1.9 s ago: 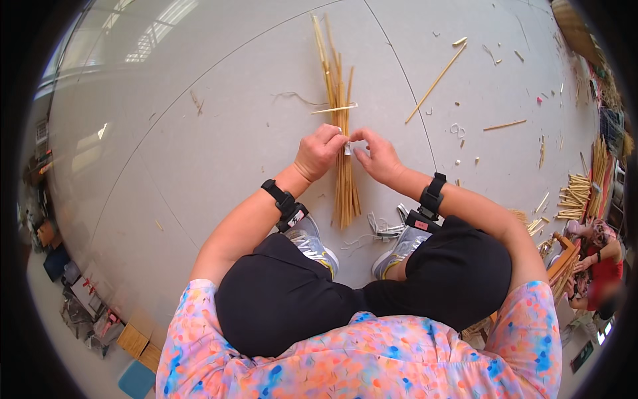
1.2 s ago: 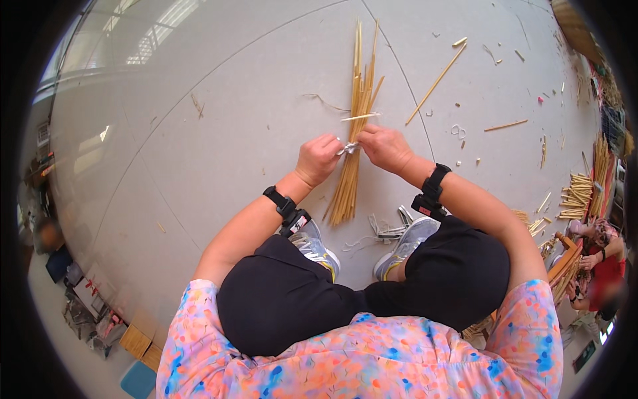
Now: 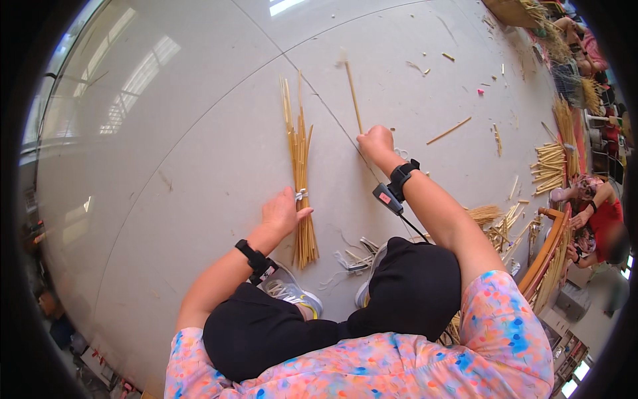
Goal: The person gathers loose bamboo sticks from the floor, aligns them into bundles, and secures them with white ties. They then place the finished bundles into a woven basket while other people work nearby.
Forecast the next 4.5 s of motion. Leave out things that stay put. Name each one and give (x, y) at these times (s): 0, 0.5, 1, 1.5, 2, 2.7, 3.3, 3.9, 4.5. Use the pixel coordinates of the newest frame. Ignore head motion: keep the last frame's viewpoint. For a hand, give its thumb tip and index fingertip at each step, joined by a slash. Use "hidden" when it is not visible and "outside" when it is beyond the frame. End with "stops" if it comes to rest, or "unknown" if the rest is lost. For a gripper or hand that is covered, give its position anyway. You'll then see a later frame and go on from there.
bamboo bundle with white tie: (301, 188) (242, 149) (232, 145) (244, 149) (276, 144) (285, 147) (299, 148) (298, 154) (307, 158)
long single bamboo stick: (355, 100) (286, 177) (276, 193) (293, 169) (229, 149) (213, 121) (212, 129) (221, 121) (220, 130)
left hand: (308, 205)/(289, 198) (244, 160)/(253, 151) (238, 153)/(238, 145) (252, 156)/(251, 153) (233, 138)/(240, 140) (223, 109)/(229, 116) (214, 113)/(222, 121) (247, 111)/(247, 114) (231, 109)/(235, 121)
right hand: (362, 138)/(368, 141) (323, 199)/(316, 189) (316, 217)/(307, 212) (320, 195)/(313, 193) (315, 187)/(314, 162) (317, 184)/(315, 160) (304, 176)/(309, 169) (308, 187)/(310, 173) (317, 193)/(317, 178)

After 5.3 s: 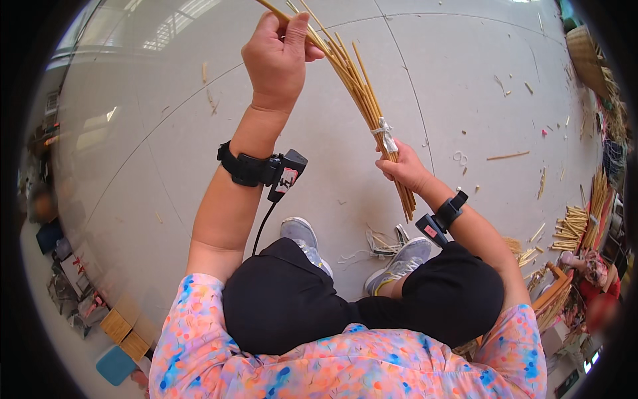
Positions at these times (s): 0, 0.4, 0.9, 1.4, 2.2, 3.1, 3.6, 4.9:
bamboo bundle with white tie: (378, 126) (376, 126) (373, 129) (368, 130) (371, 124) (368, 160) (461, 129) outside
long single bamboo stick: (319, 45) (311, 50) (296, 57) (311, 65) hidden hidden hidden hidden
left hand: (308, 15)/(306, 28) (298, 16)/(294, 33) (285, 31)/(287, 45) (314, 52)/(304, 66) (290, 42)/(288, 52) (296, 75)/(297, 73) (384, 150)/(382, 129) (374, 32)/(376, 11)
right hand: (379, 164)/(379, 153) (385, 159)/(387, 147) (386, 161)/(391, 150) (381, 164)/(386, 151) (381, 159)/(387, 147) (375, 192)/(379, 181) (423, 143)/(417, 148) (487, 242)/(483, 255)

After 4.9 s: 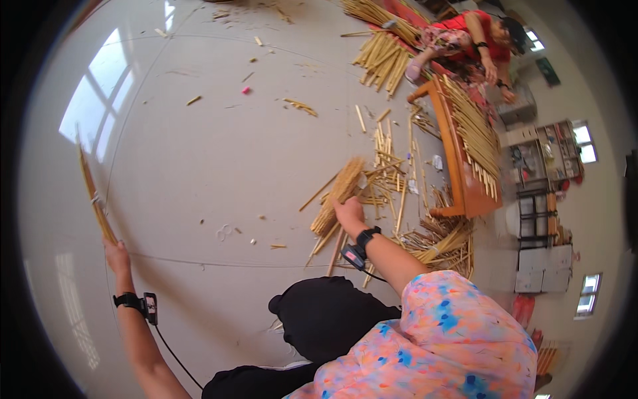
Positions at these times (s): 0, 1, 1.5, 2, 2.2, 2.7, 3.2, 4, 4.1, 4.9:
bamboo bundle with white tie: (97, 199) (188, 263) (100, 353) (148, 352) outside (124, 330) (144, 267) (202, 385) (204, 387) (352, 357)
brown bundle of fine straw: (338, 197) (301, 225) (250, 184) (185, 216) (178, 233) (150, 218) (182, 183) (441, 288) (447, 293) (491, 302)
left hand: (118, 243)/(103, 232) (198, 320)/(184, 304) (133, 359)/(128, 363) (192, 371)/(178, 373) outside (167, 353)/(151, 352) (178, 321)/(158, 305) outside outside outside
right hand: (334, 200)/(349, 203) (311, 249)/(315, 230) (266, 200)/(267, 179) (215, 218)/(208, 201) (206, 228)/(198, 211) (182, 216)/(175, 198) (211, 194)/(209, 172) (444, 306)/(445, 291) (449, 311)/(450, 296) (490, 311)/(490, 307)

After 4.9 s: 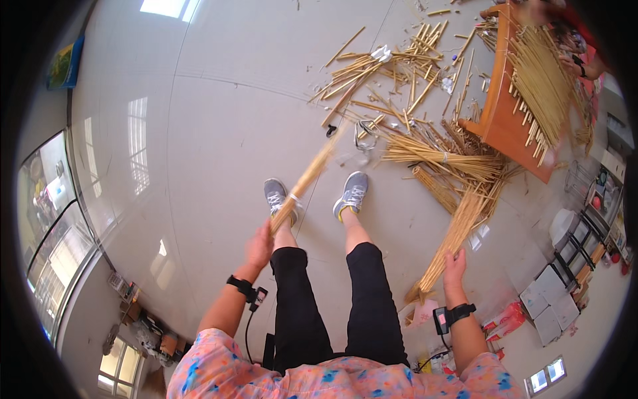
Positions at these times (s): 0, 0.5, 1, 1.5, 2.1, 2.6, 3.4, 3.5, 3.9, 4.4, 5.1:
bamboo bundle with white tie: (301, 187) (338, 114) (298, 100) (321, 88) (378, 119) (376, 9) (380, 59) (368, 92) (339, 57) (367, 117) (324, 64)
brown bundle of fine straw: (452, 240) (437, 252) (424, 256) (423, 245) (392, 258) (372, 244) (343, 266) (337, 267) (325, 270) (397, 256) (433, 227)
crumpled white paper: (382, 54) (382, 57) (446, 133) stops
left hand: (270, 238)/(267, 217) (305, 158)/(306, 142) (292, 147)/(291, 131) (300, 124)/(307, 102) (350, 88)/(362, 81) (375, 7)/(374, 4) (393, 61)/(399, 56) (381, 92)/(390, 87) (342, 91)/(355, 78) (372, 141)/(382, 125) (314, 96)/(312, 72)
right hand: (447, 251)/(451, 248) (434, 258)/(438, 256) (432, 262)/(434, 262) (438, 251)/(438, 251) (408, 256)/(409, 258) (388, 246)/(389, 247) (356, 272)/(351, 274) (352, 273)/(345, 275) (338, 277)/(332, 280) (402, 272)/(401, 275) (403, 270)/(401, 267)

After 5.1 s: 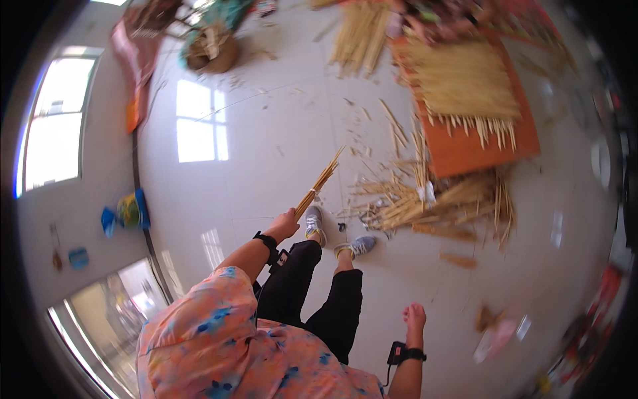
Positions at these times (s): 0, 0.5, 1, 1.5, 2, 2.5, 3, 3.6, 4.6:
bamboo bundle with white tie: (317, 187) (264, 177) (258, 163) (258, 163) hidden hidden hidden hidden hidden
woven basket of bamboo sticks: (211, 50) (211, 50) (211, 50) (211, 50) (211, 50) (211, 50) (182, 23) outside outside
left hand: (297, 226)/(293, 213) (237, 225)/(226, 207) (180, 194)/(176, 190) (184, 160)/(182, 158) (181, 76)/(179, 78) (199, 45)/(199, 47) (167, 12)/(167, 15) outside unknown
right hand: (411, 306)/(411, 304) (424, 290)/(424, 290) (332, 161)/(335, 159) (332, 78)/(334, 81) (307, 37)/(308, 40) (225, 15)/(229, 15) (259, 28)/(264, 29) outside outside

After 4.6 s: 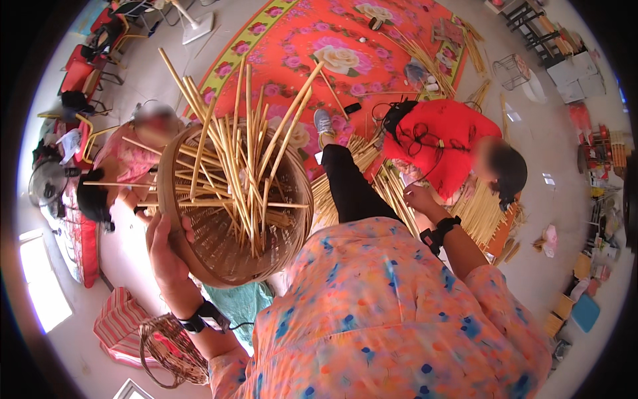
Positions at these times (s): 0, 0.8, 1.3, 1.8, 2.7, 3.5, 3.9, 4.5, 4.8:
woven basket of bamboo sticks: (235, 202) (236, 25) (228, 3) (199, 12) (208, 33) (226, 37) stops
bunch of long bamboo stalks: hidden hidden hidden hidden (160, 164) (160, 164) (160, 164) (160, 154) (157, 151)
left hand: (162, 212)/(173, 208) outside/(236, 6) outside (165, 15)/(163, 17) (169, 93)/(168, 99) (151, 113)/(154, 122) (156, 124)/(158, 127) (160, 153)/(158, 157) (155, 153)/(155, 154)
right hand: (403, 196)/(405, 194) (310, 3)/(308, 6) outside outside (205, 19)/(207, 17) (223, 18)/(223, 17) (226, 15)/(226, 14) (219, 14)/(220, 14) (221, 17)/(222, 14)

